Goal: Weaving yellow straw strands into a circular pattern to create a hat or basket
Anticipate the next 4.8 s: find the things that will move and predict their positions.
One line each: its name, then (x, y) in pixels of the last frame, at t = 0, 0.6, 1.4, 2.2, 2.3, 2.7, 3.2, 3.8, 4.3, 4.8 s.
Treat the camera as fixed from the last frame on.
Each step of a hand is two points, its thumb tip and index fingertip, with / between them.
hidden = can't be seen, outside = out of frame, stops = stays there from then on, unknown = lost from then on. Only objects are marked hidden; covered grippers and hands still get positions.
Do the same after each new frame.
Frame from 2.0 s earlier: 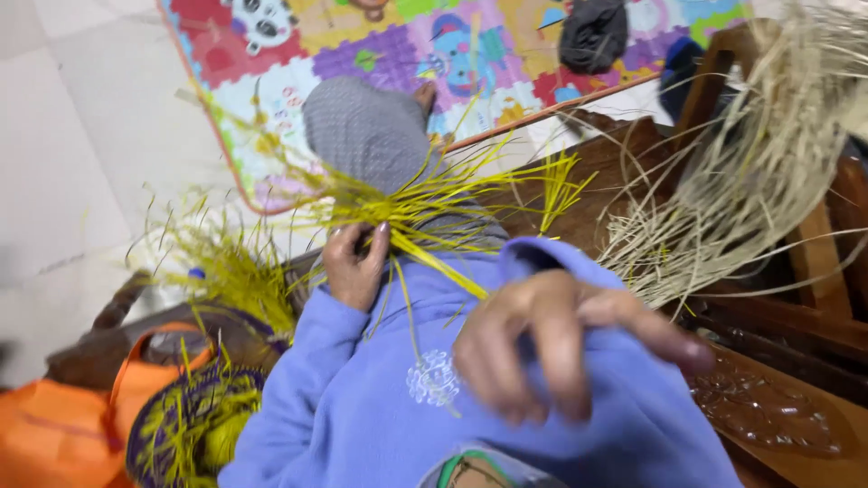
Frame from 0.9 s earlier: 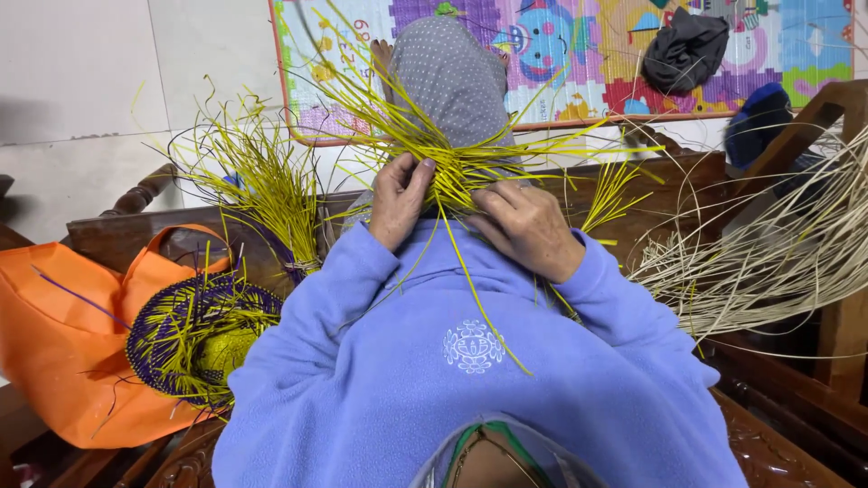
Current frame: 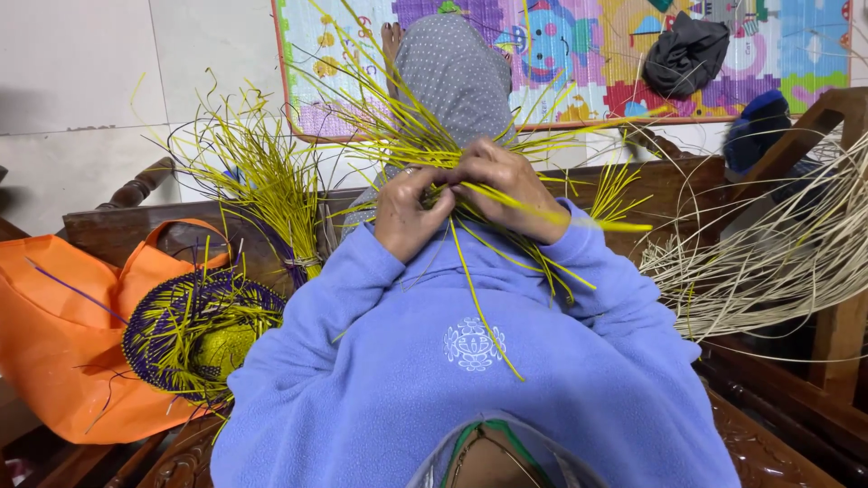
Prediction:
partly woven yellow straw piece: (450, 165) (455, 169) (457, 166) (452, 161) (447, 158) (448, 171) (447, 163) (426, 173) (430, 165) (446, 151)
left hand: (450, 186)/(453, 179) (454, 191)/(454, 185) (451, 184)/(452, 182) (448, 176)/(445, 185) (446, 170)/(435, 190) (440, 155)/(434, 178) (434, 176)/(422, 180) (415, 176)/(404, 173) (405, 174)/(397, 161) (441, 161)/(437, 157)
right hand: (453, 187)/(451, 180) (470, 190)/(463, 188) (467, 187)/(460, 183) (447, 169)/(449, 111) (440, 181)/(450, 93) (449, 222)/(449, 117) (497, 178)/(490, 164) (466, 180)/(460, 183) (476, 180)/(470, 173) (462, 175)/(452, 120)

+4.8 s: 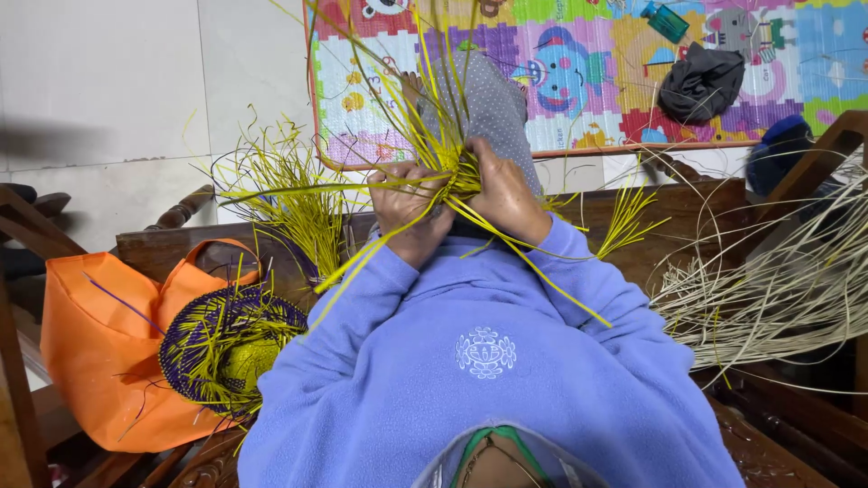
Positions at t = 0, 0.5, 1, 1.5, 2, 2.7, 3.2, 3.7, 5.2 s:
partly woven yellow straw piece: (458, 174) (455, 182) (455, 174) (454, 180) (435, 166) (495, 214) (510, 222) (495, 216) (471, 205)
left hand: (454, 182)/(450, 179) (443, 188)/(443, 176) (465, 188)/(451, 170) (404, 170)/(402, 192) (514, 265)/(526, 181) (492, 229)/(493, 150) (461, 202)/(513, 152) (447, 201)/(484, 125) (428, 201)/(429, 190)
right hand: (474, 195)/(464, 145) (470, 198)/(470, 179) (474, 198)/(471, 159) (487, 194)/(475, 162) (465, 205)/(457, 177) (527, 218)/(498, 184) (495, 199)/(502, 187) (490, 206)/(499, 197) (526, 236)/(523, 213)

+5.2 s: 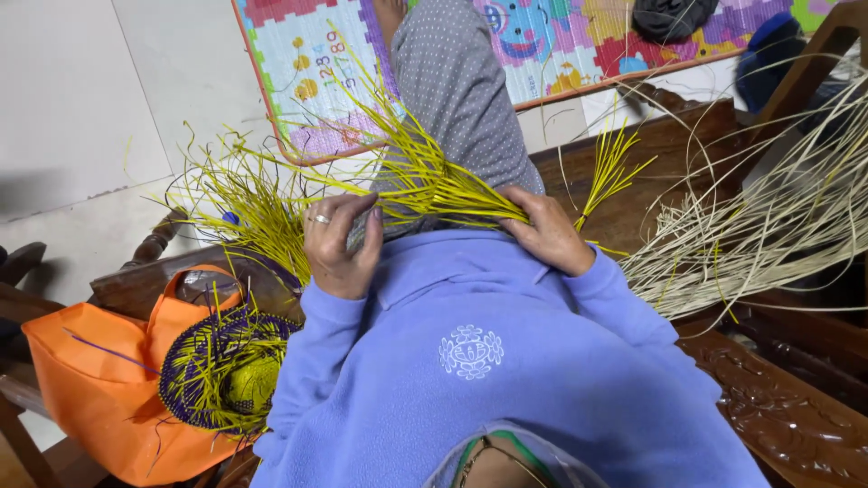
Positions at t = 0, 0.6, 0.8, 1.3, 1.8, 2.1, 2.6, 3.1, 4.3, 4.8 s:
partly woven yellow straw piece: (437, 190) (445, 192) (447, 189) (449, 208) stops
small tied bundle of yellow straw: (580, 221) (580, 221) (580, 221) (580, 221) (580, 221) (608, 238) (852, 175) hidden (762, 342) (717, 285)
left hand: (378, 207)/(376, 197) (429, 212)/(429, 208) (433, 212)/(433, 210) (420, 216)/(422, 212) (383, 224)/(391, 222) (385, 225)/(393, 225) (367, 219)/(377, 220) (388, 190)/(396, 186) (456, 164)/(465, 171) (448, 156)/(449, 163)
right hand: (498, 217)/(491, 193) (497, 236)/(499, 219) (508, 236)/(512, 221) (582, 181)/(587, 173) (594, 201)/(620, 220) (579, 222)/(591, 223) (729, 132)/(733, 130) outside (804, 322)/(699, 260) (790, 302)/(691, 246)

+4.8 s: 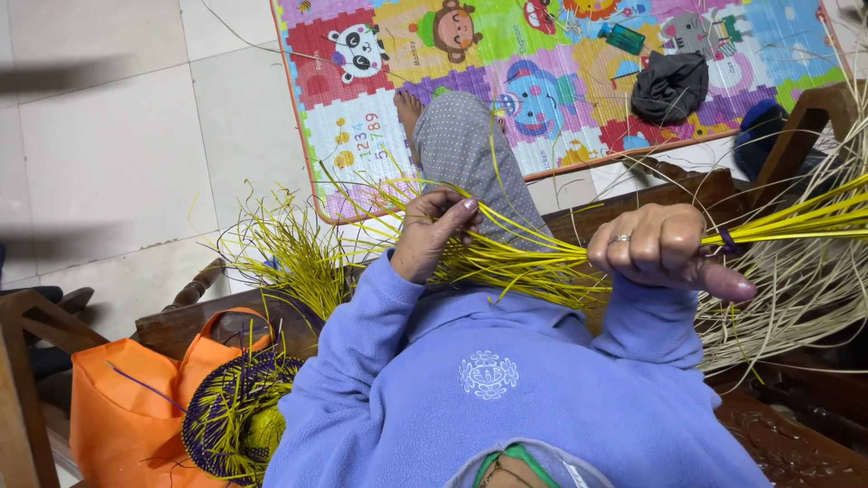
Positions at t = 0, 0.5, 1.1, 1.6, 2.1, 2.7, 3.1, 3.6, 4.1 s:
small tied bundle of yellow straw: (665, 248) (659, 234) (756, 227) (690, 275) (616, 260) stops
single yellow straw strand: hidden (505, 215) (471, 194) (436, 180) (453, 221) (475, 232) (481, 277) (470, 268) (476, 262)
left hand: (472, 205)/(472, 212) (460, 202)/(463, 209) (385, 189)/(393, 190) (360, 216)/(364, 213) (431, 230)/(435, 225) (444, 243)/(446, 230) (465, 247)/(471, 247) (409, 217)/(422, 218) (404, 219)/(416, 219)
right hand: (750, 295)/(675, 266) (730, 273)/(668, 251) (827, 297)/(815, 267) (664, 239)/(683, 241) (589, 280)/(574, 269) (509, 235)/(508, 233) (498, 301)/(499, 309) (529, 319)/(524, 315) (539, 299)/(541, 300)

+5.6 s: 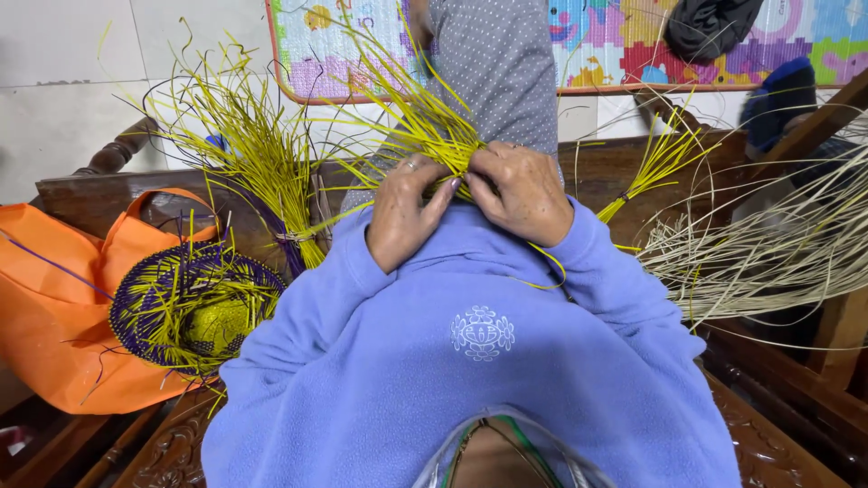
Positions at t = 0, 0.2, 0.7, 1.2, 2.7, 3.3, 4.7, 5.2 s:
right hand: (467, 177)/(474, 175) (470, 167)/(476, 166) (472, 169)/(477, 166) (477, 179)/(497, 167) (461, 172)/(459, 166) (477, 182)/(463, 177) (471, 165)/(468, 167) (478, 168)/(484, 161)

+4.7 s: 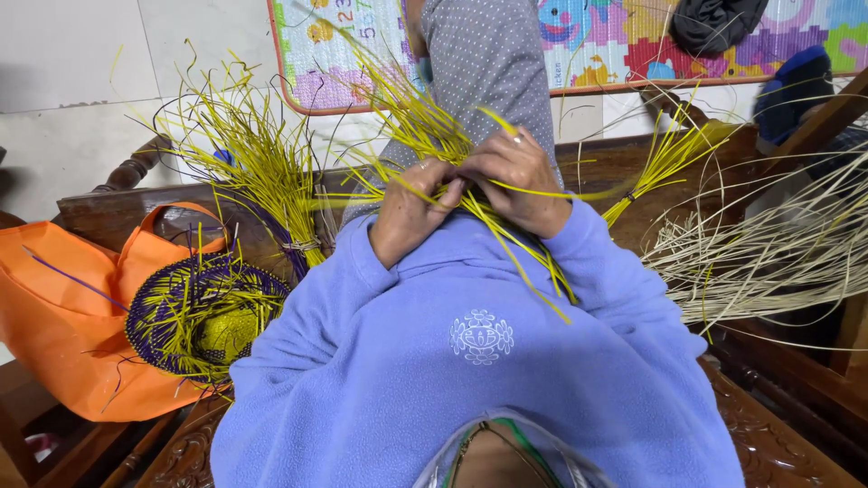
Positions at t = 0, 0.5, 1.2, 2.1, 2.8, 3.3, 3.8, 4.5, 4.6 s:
partly woven yellow straw piece: (453, 155) (453, 162) (511, 157) (545, 203) stops
small tied bundle of yellow straw: (618, 209) (618, 209) (618, 209) (603, 218) outside outside outside outside outside
left hand: (459, 181)/(456, 179) (454, 174)/(452, 171) (465, 171)/(449, 177) (412, 177)/(423, 177) (417, 193)/(428, 188) (555, 152)/(584, 136) (584, 173)/(616, 172) (574, 173)/(601, 175) (574, 170)/(597, 173)
right hand: (463, 171)/(460, 173) (471, 173)/(476, 167) (473, 229)/(480, 214) (613, 197)/(616, 202) outside outside outside outside outside

